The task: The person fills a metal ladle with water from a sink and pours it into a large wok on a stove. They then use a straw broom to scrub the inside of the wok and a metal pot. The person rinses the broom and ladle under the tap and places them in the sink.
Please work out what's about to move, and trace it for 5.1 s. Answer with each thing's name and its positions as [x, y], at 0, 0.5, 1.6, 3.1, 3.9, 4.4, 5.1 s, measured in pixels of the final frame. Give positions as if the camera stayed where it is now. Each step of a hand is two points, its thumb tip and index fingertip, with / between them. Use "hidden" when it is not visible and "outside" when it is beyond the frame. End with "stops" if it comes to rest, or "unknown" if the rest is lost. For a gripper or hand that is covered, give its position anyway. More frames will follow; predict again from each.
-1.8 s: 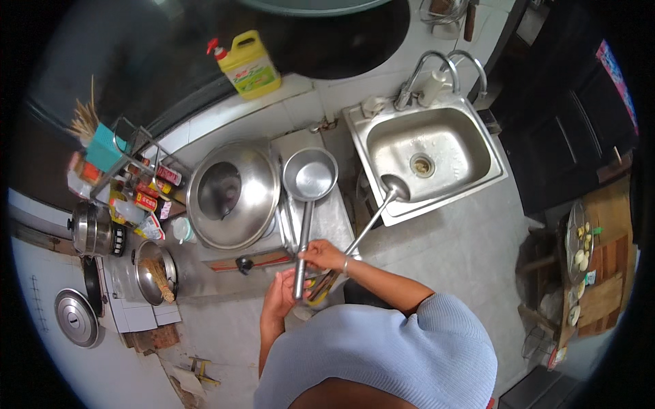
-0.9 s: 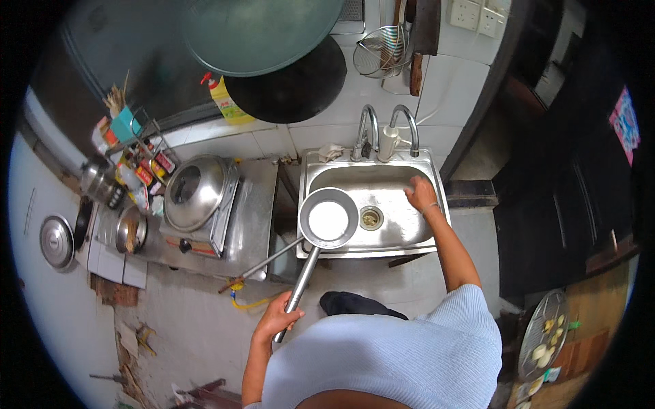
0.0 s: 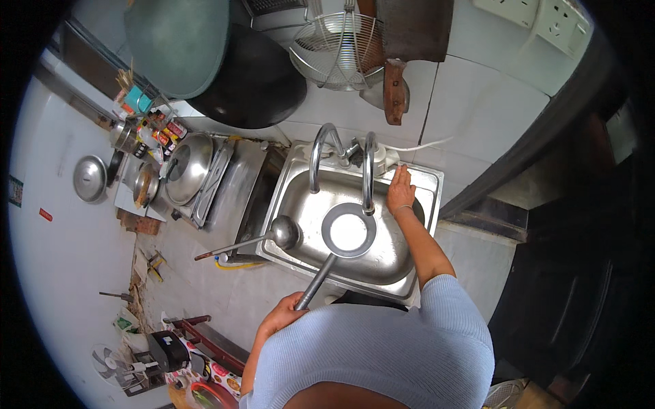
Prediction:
long-handled metal water scoop: [344, 239] [327, 252] [355, 245] stops
left hand: [310, 313]/[312, 301] [297, 323]/[298, 309] [318, 308]/[320, 299] [321, 306]/[324, 296] stops
right hand: [396, 187]/[400, 169] [363, 223]/[367, 229] [400, 233]/[397, 231] [394, 236]/[399, 239] [393, 238]/[399, 239] [393, 237]/[398, 239] [399, 216]/[401, 216]

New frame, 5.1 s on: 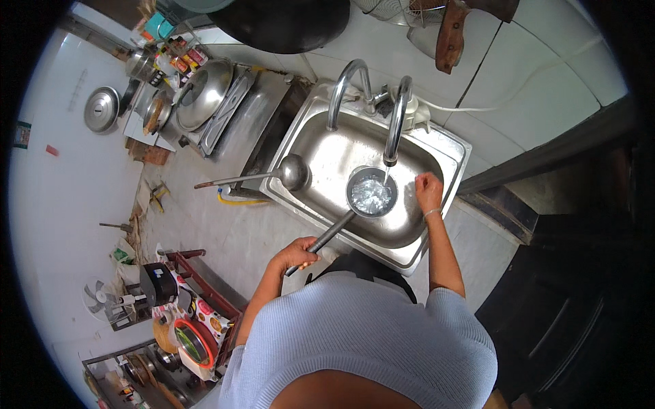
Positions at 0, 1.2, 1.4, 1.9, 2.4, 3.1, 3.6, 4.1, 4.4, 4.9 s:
long-handled metal water scoop: [364, 200] [365, 203] [358, 206] [247, 220] [164, 242] [122, 186] [109, 158] [104, 125] [105, 113] [113, 102]
steel ladle with wooden grip: [261, 176] [261, 176] [261, 176] [261, 176] [286, 158] [153, 112] [129, 105] [138, 101] [141, 102] [154, 105]
left hand: [320, 260]/[324, 249] [319, 264]/[321, 258] [308, 272]/[314, 260] [229, 296]/[233, 281] [176, 293]/[176, 292] [127, 220]/[126, 221] [111, 182]/[111, 183] [104, 144]/[104, 144] [104, 130]/[105, 130] [108, 120]/[109, 119]
right hand: [419, 178]/[421, 179] [431, 128]/[436, 122] [441, 133]/[446, 126] [300, 203]/[297, 206] [276, 152]/[270, 163] [132, 120]/[135, 122] [115, 120]/[117, 121] [124, 104]/[126, 104] [128, 102]/[127, 103] [139, 102]/[139, 103]

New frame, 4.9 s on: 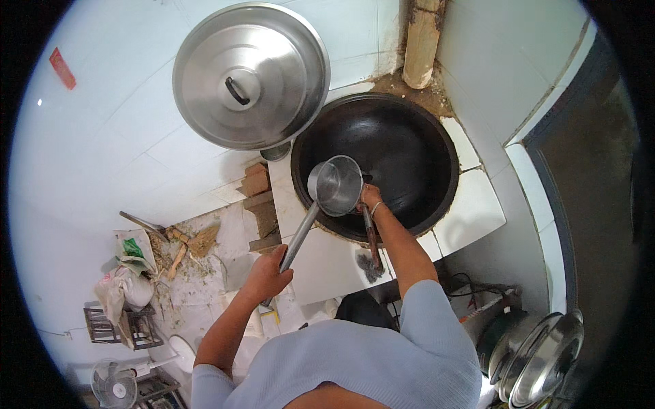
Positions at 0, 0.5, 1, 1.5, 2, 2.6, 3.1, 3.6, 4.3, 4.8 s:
long-handled metal water scoop: [330, 194] [333, 159] [352, 167] [314, 175] [291, 202] [332, 246] [444, 395] [480, 408] [495, 393] [495, 393]
steel ladle with wooden grip: [368, 220] [356, 229] [364, 220] [367, 201] [377, 230] [348, 238] [363, 194] stops
left hand: [285, 274]/[282, 253] [285, 250]/[285, 225] [284, 255]/[289, 227] [295, 272]/[284, 247] [283, 289]/[281, 264] [281, 313]/[290, 285] [348, 381]/[367, 371] [429, 403]/[433, 400] [400, 373]/[408, 367] outside
right hand: [352, 190]/[349, 190] [347, 203]/[350, 196] [368, 215]/[363, 199] [379, 217]/[376, 201] [365, 220]/[363, 206] [341, 260]/[342, 251] [405, 368]/[406, 363] outside outside outside

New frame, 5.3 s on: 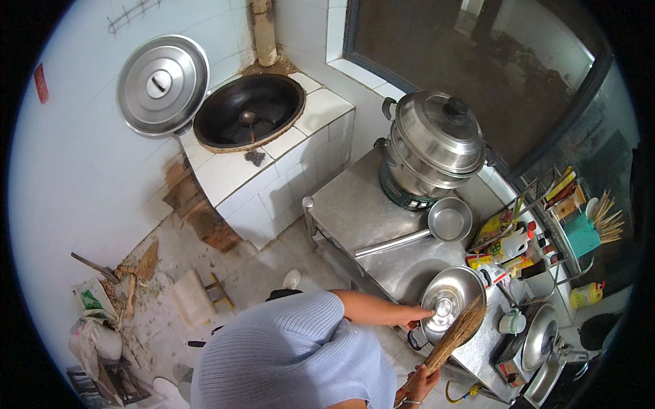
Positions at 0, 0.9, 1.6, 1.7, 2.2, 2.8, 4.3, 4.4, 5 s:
steel ladle with wooden grip: [251, 130] [251, 130] [251, 130] [251, 130] [251, 130] [243, 107] [234, 116] stops
straw scrubbing brush: [450, 343] [379, 200] [282, 114] [282, 128] [252, 150] [281, 139] [260, 143] stops
shallow steel pot with black handles: [452, 306] [282, 191] [214, 183] [210, 187] [203, 165] stops
left hand: [435, 315]/[426, 320] [261, 222]/[264, 224] [205, 210]/[206, 208] [202, 207]/[202, 209] [236, 140]/[229, 134] [234, 123]/[239, 126] [224, 136]/[225, 137] [224, 137]/[225, 138] [221, 139]/[220, 136]
right hand: [424, 364]/[431, 361] [362, 249]/[377, 231] [292, 116]/[289, 106] [288, 127]/[286, 122] [263, 149]/[252, 151] [272, 131]/[269, 124] [260, 140]/[256, 141] [260, 142]/[256, 143] [264, 144]/[259, 146]

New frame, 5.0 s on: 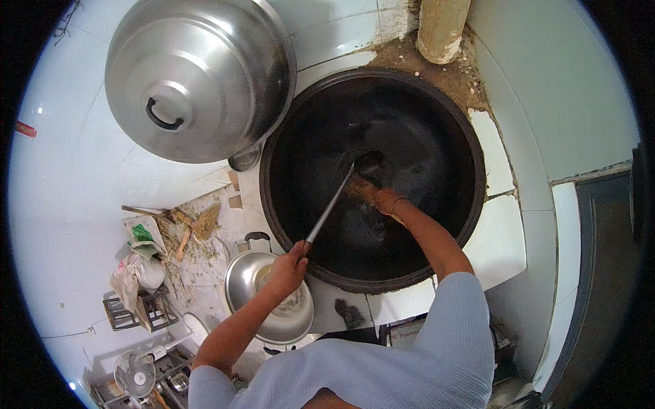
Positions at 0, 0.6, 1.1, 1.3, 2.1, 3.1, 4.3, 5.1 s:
steel ladle with wooden grip: [337, 197] [290, 230] [210, 286] [197, 286] [214, 273] [220, 271] [230, 257] [237, 268]
straw scrubbing brush: [372, 194] [387, 176] [346, 143] [320, 168] [309, 214] [401, 165] [457, 160] [389, 171]
left hand: [303, 261]/[305, 244] [260, 316]/[251, 318] [248, 349]/[243, 347] [249, 343]/[242, 338] [258, 332]/[256, 338] [254, 335]/[251, 335] [260, 326]/[258, 329] [261, 332]/[256, 341]
right hand: [380, 206]/[373, 199] [379, 153]/[392, 144] [335, 106]/[326, 82] [302, 131]/[291, 109] [284, 183]/[270, 157] [377, 147]/[377, 134] [445, 153]/[448, 149] [379, 164]/[390, 141]

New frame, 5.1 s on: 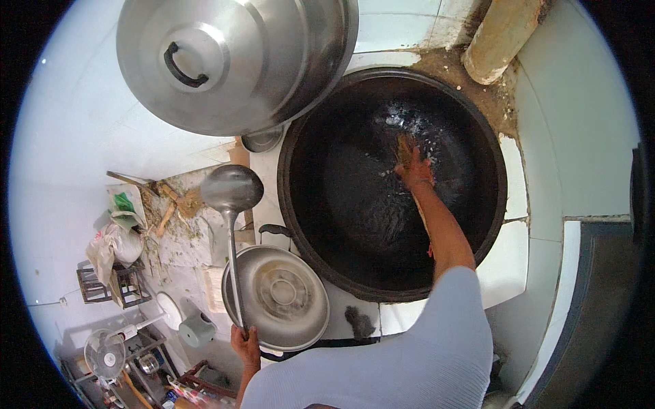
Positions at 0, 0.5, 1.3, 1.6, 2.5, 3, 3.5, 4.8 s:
steel ladle with wooden grip: [233, 256] [245, 272] [266, 318] [262, 310] [274, 317] [263, 314] [223, 314] [218, 261]
straw scrubbing brush: [412, 178] [428, 153] [457, 179] [454, 253] [357, 249] [432, 165] [385, 197] [366, 200]
shallow steel pot with black handles: [276, 298] [276, 298] [276, 298] [276, 298] [274, 298] [274, 297] [224, 288] [214, 227]
left hand: [252, 329]/[246, 339] [246, 349]/[241, 351] [238, 386]/[227, 388] [239, 380]/[231, 378] [261, 321]/[275, 333] [264, 331]/[273, 333] [239, 341]/[235, 331] [218, 257]/[227, 261]
right hand: [404, 169]/[420, 148] [417, 160]/[427, 145] [469, 188]/[463, 160] [460, 275]/[456, 255] [354, 257]/[353, 255] [427, 188]/[440, 168] [412, 204]/[410, 190] [370, 231]/[366, 213]

